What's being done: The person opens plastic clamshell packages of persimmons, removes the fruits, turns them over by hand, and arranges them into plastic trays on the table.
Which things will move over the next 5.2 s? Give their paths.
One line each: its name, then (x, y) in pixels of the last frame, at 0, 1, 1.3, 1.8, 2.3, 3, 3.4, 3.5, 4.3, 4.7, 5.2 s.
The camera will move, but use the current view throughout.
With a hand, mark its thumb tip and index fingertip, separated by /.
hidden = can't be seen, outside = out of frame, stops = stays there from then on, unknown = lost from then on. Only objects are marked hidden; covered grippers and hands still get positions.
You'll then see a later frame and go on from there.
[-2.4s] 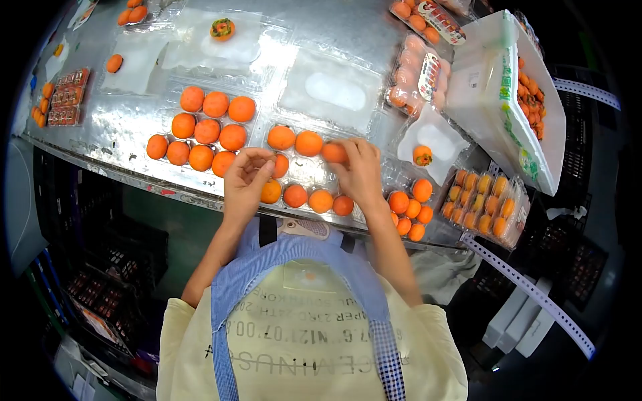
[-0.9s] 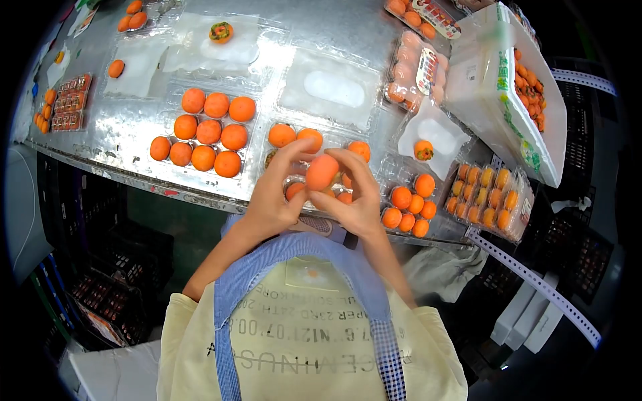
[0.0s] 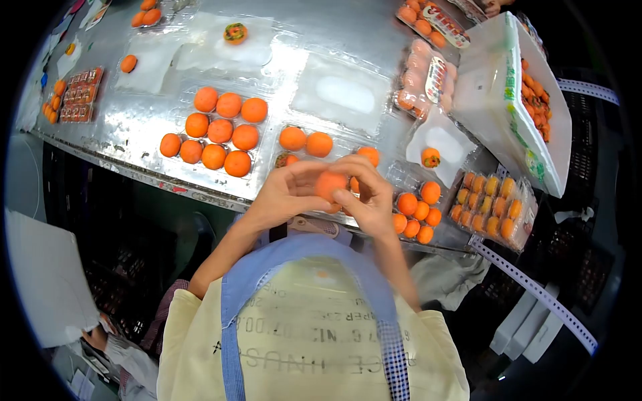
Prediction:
orange persimmon: (331, 185) (329, 183) (325, 175) (328, 179) (322, 179) (301, 157) (312, 171) (315, 172) (314, 169) (310, 170) (308, 169)
left hand: (326, 206)/(332, 167) (328, 203)/(331, 162) (329, 196)/(320, 150) (319, 193)/(332, 159) (318, 195)/(324, 163) (311, 179)/(297, 138) (315, 177)/(311, 154) (319, 184)/(314, 155) (321, 175)/(320, 149) stops
right hand: (333, 194)/(334, 170) (339, 192)/(340, 169) (340, 187)/(347, 160) (316, 195)/(331, 158) (315, 192)/(330, 153) (340, 175)/(343, 150) (312, 197)/(324, 152) (314, 197)/(324, 153) (320, 187)/(320, 161) (317, 188)/(318, 163) (313, 186)/(313, 159)

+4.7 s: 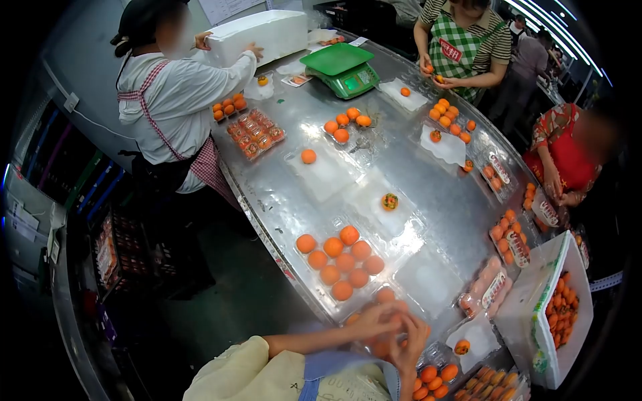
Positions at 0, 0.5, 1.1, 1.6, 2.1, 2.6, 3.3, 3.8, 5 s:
orange persimmon: (394, 320) (394, 319) (394, 320) (396, 319) (393, 319) (393, 325) (382, 360) (385, 355) (382, 314)
right hand: (391, 332)/(404, 318) (391, 330)/(403, 315) (390, 329)/(403, 315) (390, 328)/(403, 313) (389, 328)/(402, 313) (385, 336)/(402, 321) (374, 374)/(391, 353) (395, 376)/(416, 359) (380, 340)/(394, 336)

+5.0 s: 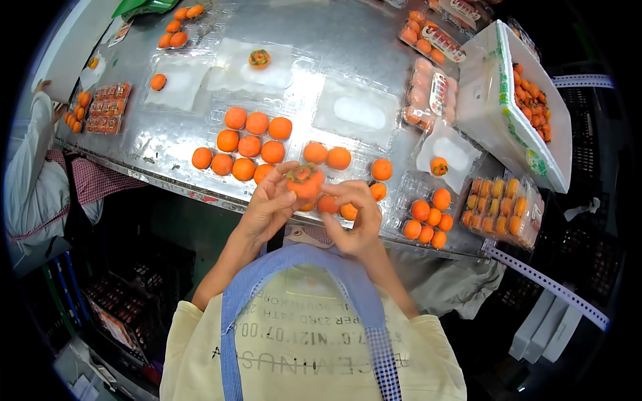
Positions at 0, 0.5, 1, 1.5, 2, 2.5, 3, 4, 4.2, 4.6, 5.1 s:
orange persimmon: (304, 182) (303, 181) (308, 187) (307, 187) (308, 191) (317, 186) (304, 184) (280, 188) (279, 188) (311, 188) (293, 194)
left hand: (293, 194)/(298, 162) (291, 192)/(295, 163) (297, 200)/(306, 166) (297, 199)/(305, 166) (294, 184)/(308, 173) (301, 186)/(308, 170) (282, 175)/(311, 177) (272, 177)/(302, 189) (272, 174)/(303, 189) (296, 181)/(304, 176) (285, 199)/(280, 182)
right hand: (325, 214)/(335, 201) (320, 217)/(327, 199) (324, 196)/(338, 178) (323, 194)/(335, 178) (309, 205)/(319, 170) (326, 189)/(322, 171) (332, 184)/(320, 177) (324, 192)/(319, 183) (323, 193)/(319, 183) (305, 207)/(309, 174) (282, 212)/(279, 180)

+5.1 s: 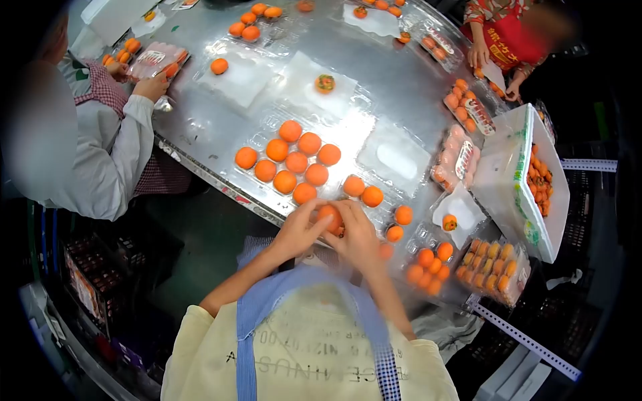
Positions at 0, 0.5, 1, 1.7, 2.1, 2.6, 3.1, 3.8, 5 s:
orange persimmon: (329, 218) (292, 163) (260, 139) stops
orange persimmon: (346, 206) (346, 206) (346, 206) (346, 206) (346, 206) (346, 206) (348, 206) (356, 224) (456, 226)
left hand: (328, 220)/(325, 203) (232, 143)/(234, 137) (244, 139)/(250, 137) (243, 136)/(249, 133) (246, 141)/(251, 136) (234, 134)/(234, 126) (287, 175)/(289, 166) (359, 224)/(361, 211) (339, 201)/(343, 196)
right hand: (325, 231)/(333, 202) (281, 173)/(290, 146) (250, 144)/(256, 120) (252, 141)/(258, 124) (305, 164)/(308, 153) (356, 216)/(366, 205) (348, 214)/(358, 194) (379, 233)/(381, 221) (461, 232)/(462, 221)

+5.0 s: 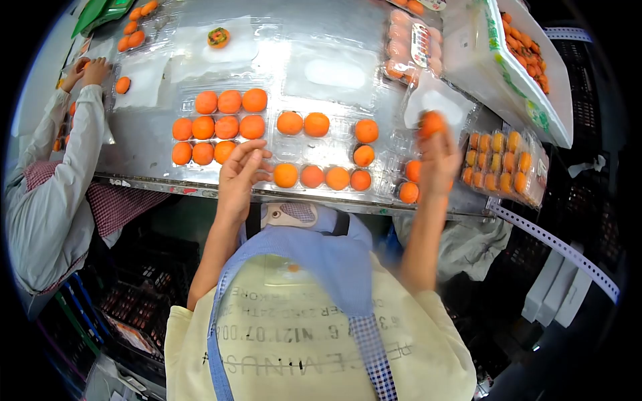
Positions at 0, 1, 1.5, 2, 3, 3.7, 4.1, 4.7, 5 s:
orange persimmon: (360, 180) (360, 180) (360, 180) (360, 180) (361, 180) (350, 181) (326, 184) (322, 183) (321, 179)
left hand: (258, 152)/(265, 144) (264, 160)/(269, 153) (258, 158)/(263, 152) (260, 158)/(265, 152) (269, 162)/(275, 155) (331, 205)/(332, 168) (330, 207)/(328, 170) (324, 203)/(324, 165) (321, 201)/(321, 162)
right hand: (437, 132)/(436, 117) (333, 130)/(338, 104) (316, 136)/(321, 111) (360, 123)/(367, 106) (364, 192)/(369, 172) (364, 181)/(343, 172) (334, 182)/(319, 179) (332, 180)/(316, 173) (330, 180)/(314, 170)

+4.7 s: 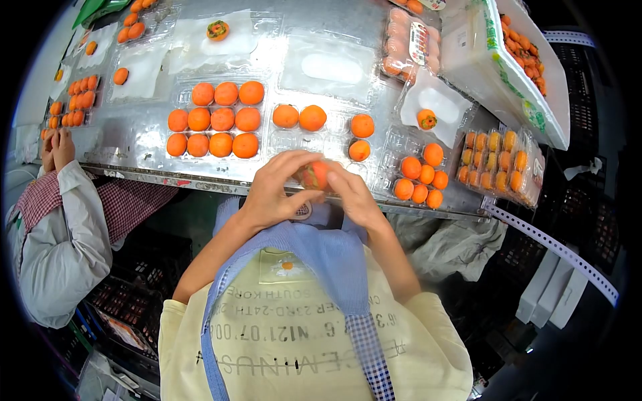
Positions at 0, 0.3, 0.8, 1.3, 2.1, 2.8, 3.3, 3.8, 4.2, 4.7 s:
orange persimmon: (317, 175) (316, 171) (309, 169) (361, 147) (554, 88) hidden hidden hidden hidden hidden
orange persimmon: (307, 170) (307, 170) (307, 170) (307, 170) (307, 170) (307, 175) (334, 171) (322, 159) (297, 154) (361, 135)
left hand: (318, 195)/(319, 156) (315, 193)/(317, 153) (315, 188)/(310, 152) (298, 175)/(294, 141) (315, 182)/(316, 160) (311, 183)/(316, 163) (326, 171)/(329, 163) (312, 176)/(308, 148) (283, 160)/(294, 143) (271, 148)/(292, 149)
right hand: (327, 172)/(312, 165) (325, 171)/(309, 162) (334, 162)/(318, 161) (364, 156)/(367, 135) (545, 73)/(561, 75) (405, 142)/(403, 135) (342, 189)/(346, 150) (327, 166)/(317, 149) (310, 164)/(304, 146) (353, 147)/(358, 114)

